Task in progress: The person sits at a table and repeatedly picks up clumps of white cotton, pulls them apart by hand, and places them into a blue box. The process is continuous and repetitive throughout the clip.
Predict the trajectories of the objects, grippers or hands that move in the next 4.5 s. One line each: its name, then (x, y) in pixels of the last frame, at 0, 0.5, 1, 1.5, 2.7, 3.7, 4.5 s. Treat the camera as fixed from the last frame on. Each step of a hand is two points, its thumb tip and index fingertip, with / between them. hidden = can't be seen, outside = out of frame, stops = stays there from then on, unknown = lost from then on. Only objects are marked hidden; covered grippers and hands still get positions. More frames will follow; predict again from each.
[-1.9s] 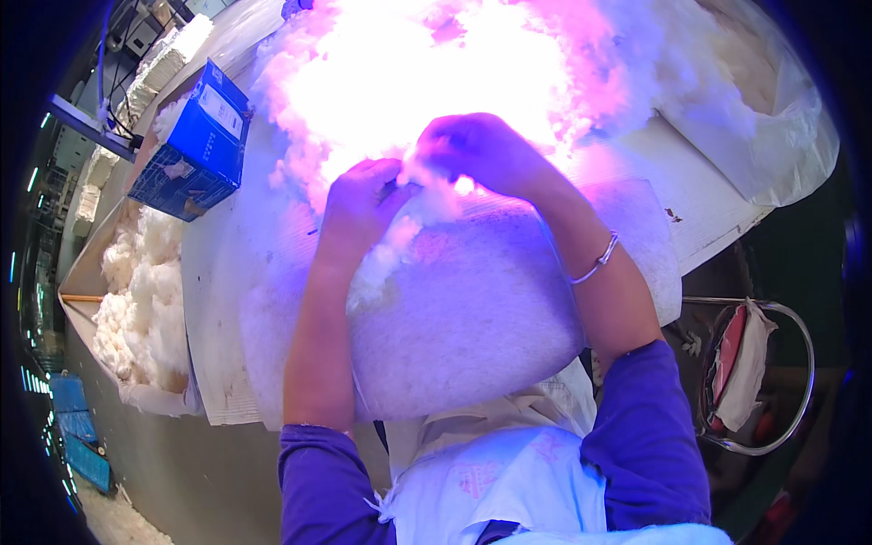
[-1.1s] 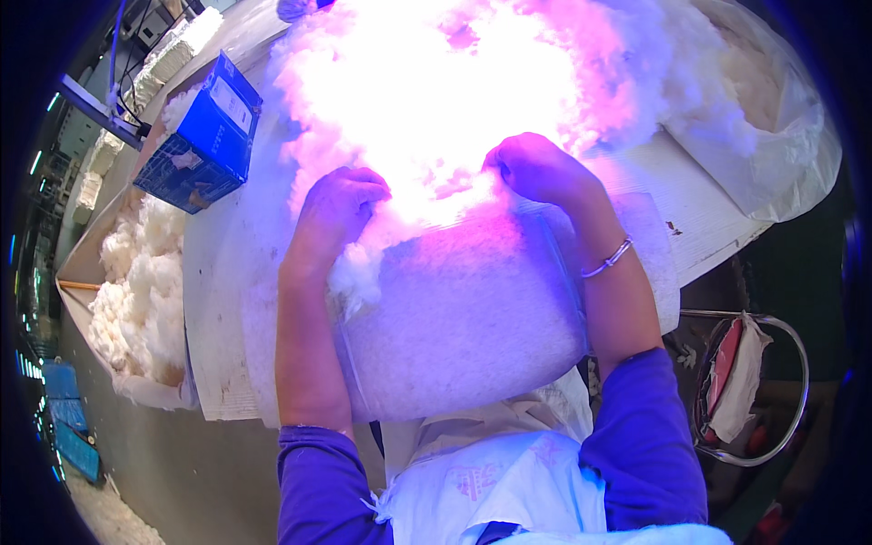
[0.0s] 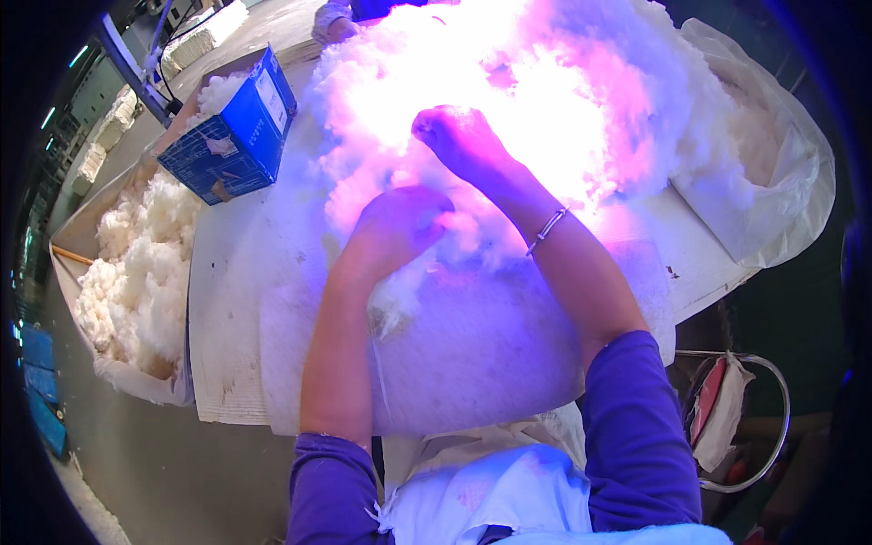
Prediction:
large clump of white cotton: (422, 184) (422, 184) (422, 184) (416, 189) (437, 167) stops
small cotton tuft: hidden hidden hidden hidden hidden (419, 127) (497, 122)
left hand: (437, 226)/(437, 205) (441, 226)/(446, 210) (444, 241)/(448, 224) (392, 176)/(384, 160) (402, 195)/(410, 167) (404, 211)/(402, 158) (378, 173)/(370, 150)
right hand: (418, 130)/(410, 118) (497, 81)/(494, 74) (373, 142)/(358, 122) (389, 136)/(386, 139) (445, 143)/(432, 117) (416, 135)/(414, 124) (480, 146)/(470, 128)

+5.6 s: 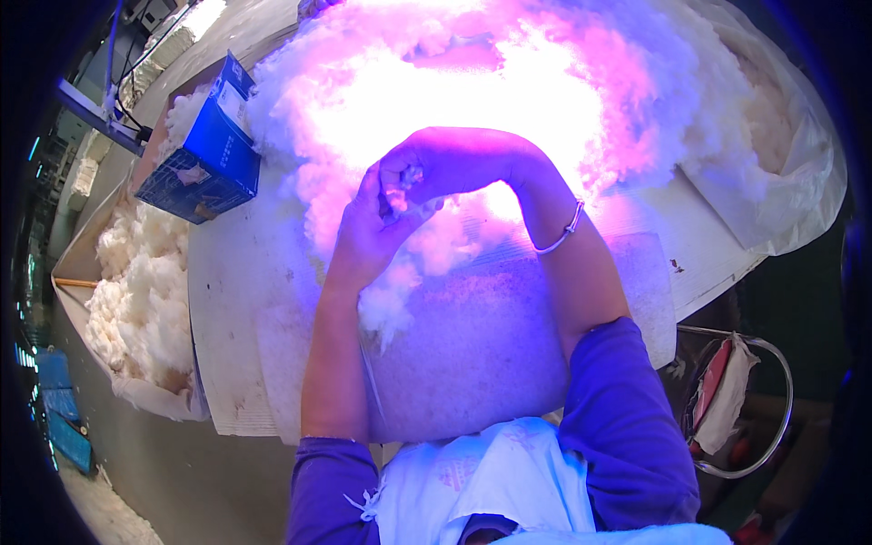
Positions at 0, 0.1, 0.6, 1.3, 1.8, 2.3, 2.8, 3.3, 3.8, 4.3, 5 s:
small cotton tuft: (409, 177) (451, 118) (425, 135) (430, 132) (476, 77) (402, 143) (431, 141) (503, 50) (433, 85) (367, 129) (176, 58)
left hand: (424, 206)/(403, 156) (417, 210)/(414, 185) (409, 195)/(392, 157) (420, 217)/(420, 206) (417, 210)/(413, 200) (411, 200)/(405, 190) (436, 198)/(395, 155) (457, 209)/(432, 189) (446, 203)/(436, 189) (363, 160)/(350, 137) (401, 175)/(391, 159)
right hand: (412, 191)/(394, 182) (425, 121)/(414, 111) (412, 150)/(406, 138) (417, 153)/(408, 132) (447, 55)/(446, 45) (384, 151)/(366, 142) (409, 148)/(397, 141) (520, 16)/(506, 4) (314, 137)/(304, 128) (343, 135)/(346, 133) (161, 48)/(164, 46)

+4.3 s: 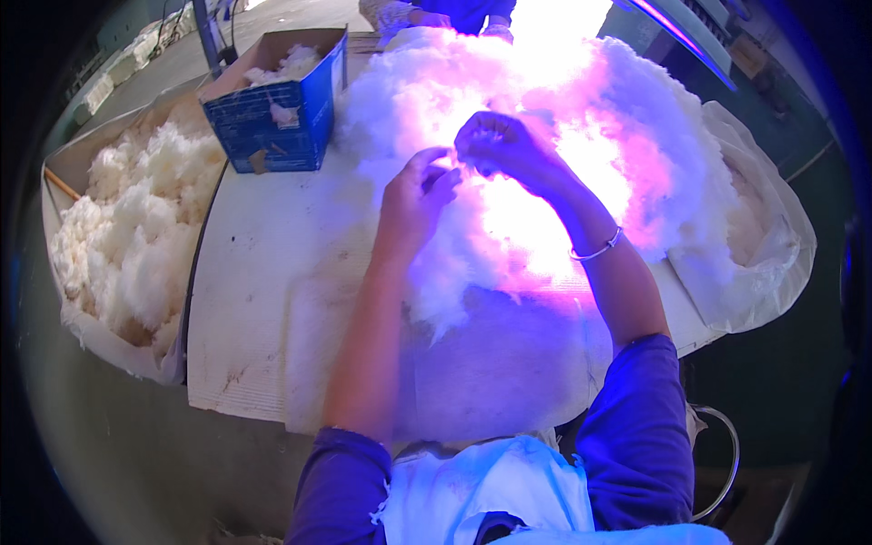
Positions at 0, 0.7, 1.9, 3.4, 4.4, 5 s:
large clump of white cotton: (484, 204) (484, 204) (498, 214) (457, 196) (453, 183) (449, 184)
small cotton tuft: (480, 153) outside hidden hidden hidden hidden
left hand: (458, 177)/(447, 154) (476, 201)/(468, 186) (453, 221)/(455, 179) (402, 190)/(398, 176) (438, 192)/(437, 181) (400, 203)/(418, 198)
right hand: (460, 149)/(458, 149) outside (553, 189)/(548, 182) (503, 189)/(490, 179) (494, 197)/(481, 178) (448, 258)/(440, 231)

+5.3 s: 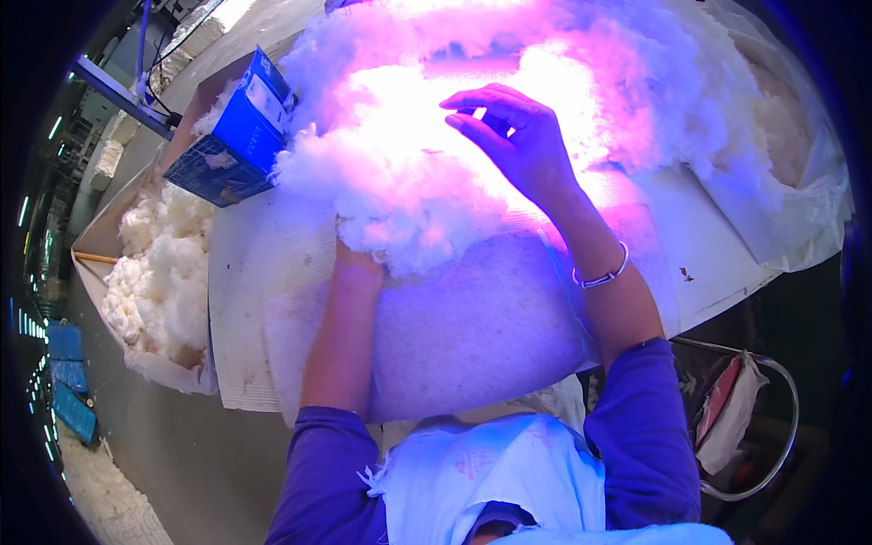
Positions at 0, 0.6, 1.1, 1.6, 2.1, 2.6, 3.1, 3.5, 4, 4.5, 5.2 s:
large clump of white cotton: (395, 177) (405, 168) (391, 173) hidden hidden hidden (431, 193) (426, 188) stops
small cotton tuft: hidden hidden hidden hidden hidden hidden (438, 162) (412, 168) (421, 173) (415, 167) (228, 52)
right hand: (449, 130)/(445, 109) (498, 88)/(491, 76) (452, 208)/(441, 203) (442, 175)/(437, 167) (473, 125)/(466, 104) (484, 122)/(485, 122) (458, 153)/(449, 148) (449, 170)/(435, 149) (440, 152)/(435, 150) (435, 155)/(428, 141) (228, 58)/(239, 45)

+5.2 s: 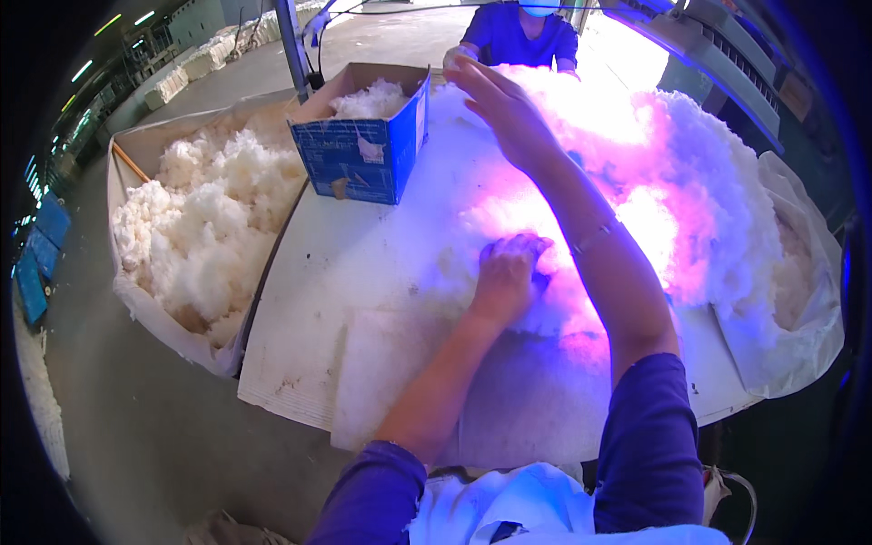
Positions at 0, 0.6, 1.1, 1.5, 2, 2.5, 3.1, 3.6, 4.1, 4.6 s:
large clump of white cotton: (525, 252) (535, 244) (544, 235) (519, 265) (555, 247) (552, 238) (536, 233) (536, 235) (544, 226) (538, 238)
left hand: (546, 269)/(543, 238) (440, 193)/(455, 179) (468, 227)/(466, 213) (477, 234)/(477, 219) (514, 250)/(504, 217) (495, 232)/(505, 231) (472, 230)/(489, 237) (488, 223)/(507, 223) (518, 230)/(524, 224) (485, 209)/(501, 197)
right hand: (468, 70)/(457, 60) (604, 227)/(589, 211) (588, 240)/(577, 223) (586, 249)/(578, 231) (601, 242)/(587, 225) (595, 244)/(589, 228) (624, 231)/(612, 218) (583, 265)/(586, 266) (600, 239)/(603, 216) (584, 225)/(578, 210)

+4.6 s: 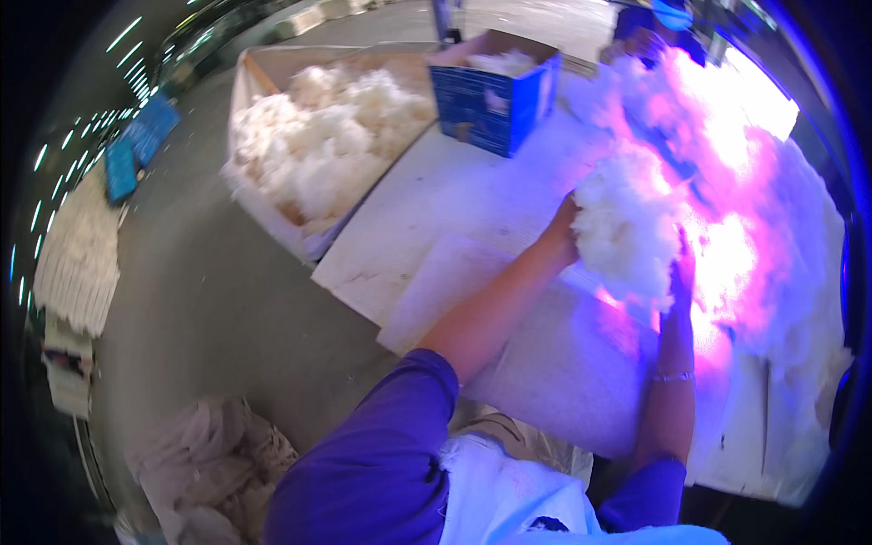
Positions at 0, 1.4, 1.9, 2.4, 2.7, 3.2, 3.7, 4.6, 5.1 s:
fluffy heap of white cotton: (763, 252) (763, 252) (777, 252) (717, 242) (714, 235) (685, 249) (704, 249) (694, 250) (693, 247)
left hand: (586, 180)/(604, 177) (649, 353)/(656, 343) (647, 366)/(658, 359) (657, 381)/(665, 371) (653, 379)/(662, 369) (655, 382)/(666, 372) (696, 337)/(709, 323) (684, 267)/(688, 253) (682, 267)/(685, 254)
right hand: (672, 227)/(672, 214) (669, 256)/(660, 257) (759, 239)/(777, 239) (669, 270)/(686, 240) (647, 254)/(670, 222) (727, 277)/(742, 268) (760, 250)/(763, 236) (738, 284)/(742, 274) (737, 278)/(741, 271)

